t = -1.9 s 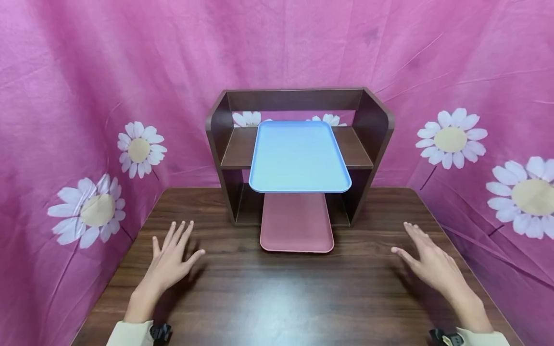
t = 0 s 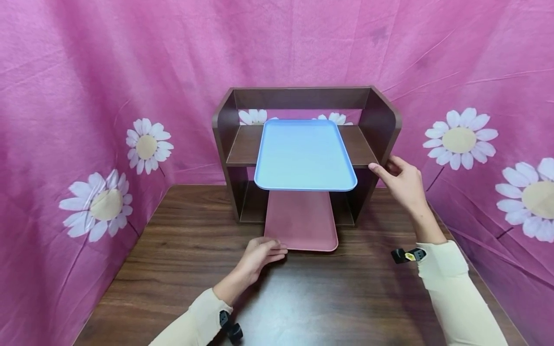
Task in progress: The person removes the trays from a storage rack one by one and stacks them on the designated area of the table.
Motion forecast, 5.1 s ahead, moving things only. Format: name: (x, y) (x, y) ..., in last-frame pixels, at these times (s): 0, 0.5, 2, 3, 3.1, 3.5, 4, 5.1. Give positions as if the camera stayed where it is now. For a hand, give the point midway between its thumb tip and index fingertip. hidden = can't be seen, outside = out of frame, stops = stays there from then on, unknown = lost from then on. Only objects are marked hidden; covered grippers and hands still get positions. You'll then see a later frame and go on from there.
left hand: (285, 247) (296, 254) (299, 244) (289, 238) (288, 238) (285, 239) (277, 233) (254, 226)

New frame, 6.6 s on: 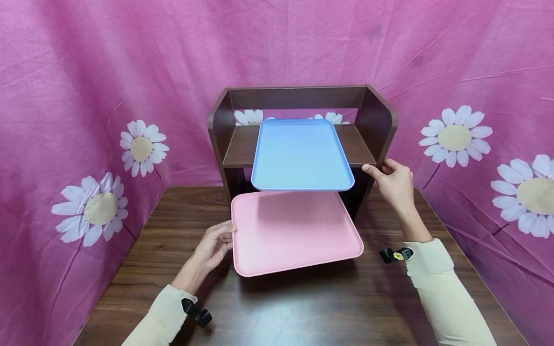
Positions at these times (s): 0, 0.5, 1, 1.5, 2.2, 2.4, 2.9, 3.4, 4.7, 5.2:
pink plastic tray: (293, 229) (297, 240) (303, 256) (306, 270) (306, 275) stops
left hand: (239, 228) (241, 237) (247, 250) (252, 259) (257, 264) (259, 265) (258, 265) (255, 270) (261, 220) (276, 199)

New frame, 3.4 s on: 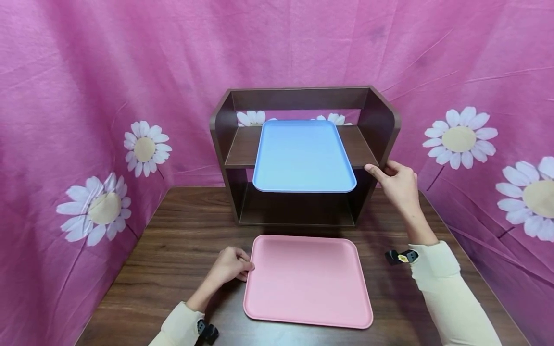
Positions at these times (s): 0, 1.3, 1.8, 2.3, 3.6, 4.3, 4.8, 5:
left hand: (257, 270) (263, 220) (278, 200) (290, 183) (290, 178) (291, 181) (289, 181) (287, 181)

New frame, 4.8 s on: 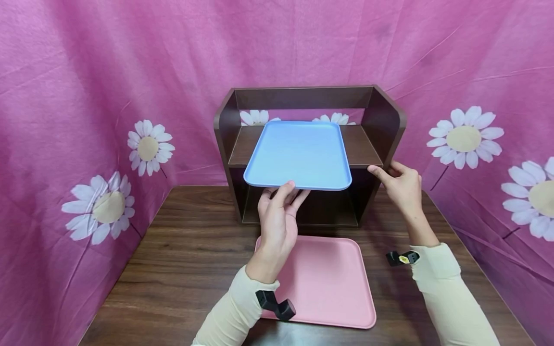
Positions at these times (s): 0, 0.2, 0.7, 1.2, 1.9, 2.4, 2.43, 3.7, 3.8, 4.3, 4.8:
light blue plastic tray: (301, 153) (300, 153) (302, 152) (302, 152) (302, 155) (306, 156) (306, 156) (311, 169) (312, 171) (311, 180) (312, 192)
left hand: (293, 181) (291, 181) (285, 181) (277, 184) (265, 183) (256, 180) (255, 180) (240, 177) (240, 177) (236, 183) (236, 191)
right hand: (382, 168) (382, 168) (382, 169) (383, 170) (384, 171) (385, 172) (385, 172) (397, 176) (396, 176) (397, 168) (389, 172)

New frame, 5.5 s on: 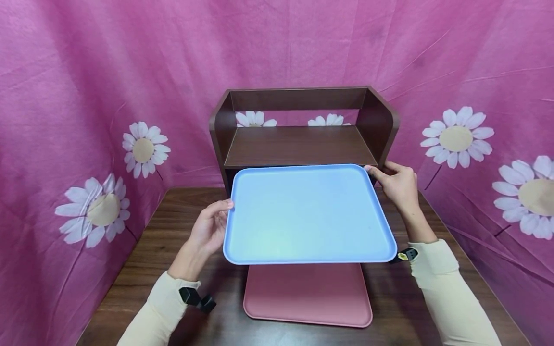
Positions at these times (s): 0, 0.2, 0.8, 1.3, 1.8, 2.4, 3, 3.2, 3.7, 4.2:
light blue plastic tray: (306, 211) (305, 218) (305, 237) (306, 249) (305, 262) (306, 271) (305, 274) stops
left hand: (234, 207) (235, 212) (242, 227) (247, 239) (249, 251) (253, 259) (255, 264) (259, 266) (255, 270) (255, 271)

